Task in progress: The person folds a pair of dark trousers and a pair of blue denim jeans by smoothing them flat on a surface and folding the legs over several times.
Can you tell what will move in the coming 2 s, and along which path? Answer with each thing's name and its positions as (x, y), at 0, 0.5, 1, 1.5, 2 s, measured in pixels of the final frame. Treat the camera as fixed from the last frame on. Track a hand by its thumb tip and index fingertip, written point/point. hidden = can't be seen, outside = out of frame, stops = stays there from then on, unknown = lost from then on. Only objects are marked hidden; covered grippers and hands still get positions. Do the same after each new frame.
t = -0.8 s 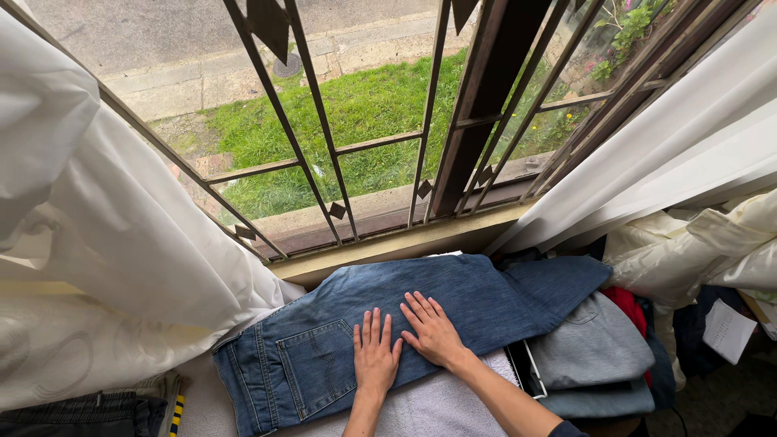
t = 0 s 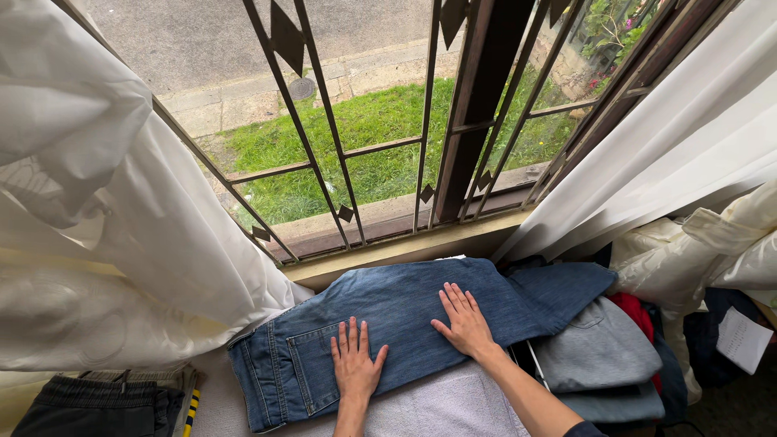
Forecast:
left hand: (387, 346)/(363, 319) (353, 357)/(327, 336) (352, 369)/(326, 347) (350, 376)/(324, 353) (346, 379)/(318, 356)
right hand: (432, 321)/(439, 289) (456, 315)/(470, 286) (474, 323)/(489, 299) (479, 341)/(498, 320) (478, 345)/(497, 322)

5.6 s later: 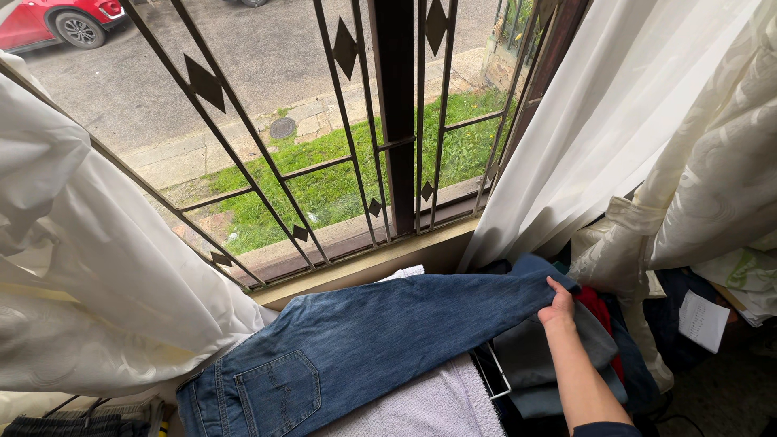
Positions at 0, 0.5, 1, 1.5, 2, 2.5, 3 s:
blue denim jeans: (376, 336) (376, 336) (376, 336) (376, 336) (376, 336) (376, 336) (393, 315)
right hand: (546, 272)/(548, 276) (574, 259)/(564, 257) (585, 245)/(578, 234) (572, 229)/(571, 220) (557, 223)/(562, 215) (527, 221)/(539, 204) (559, 210)/(525, 214)

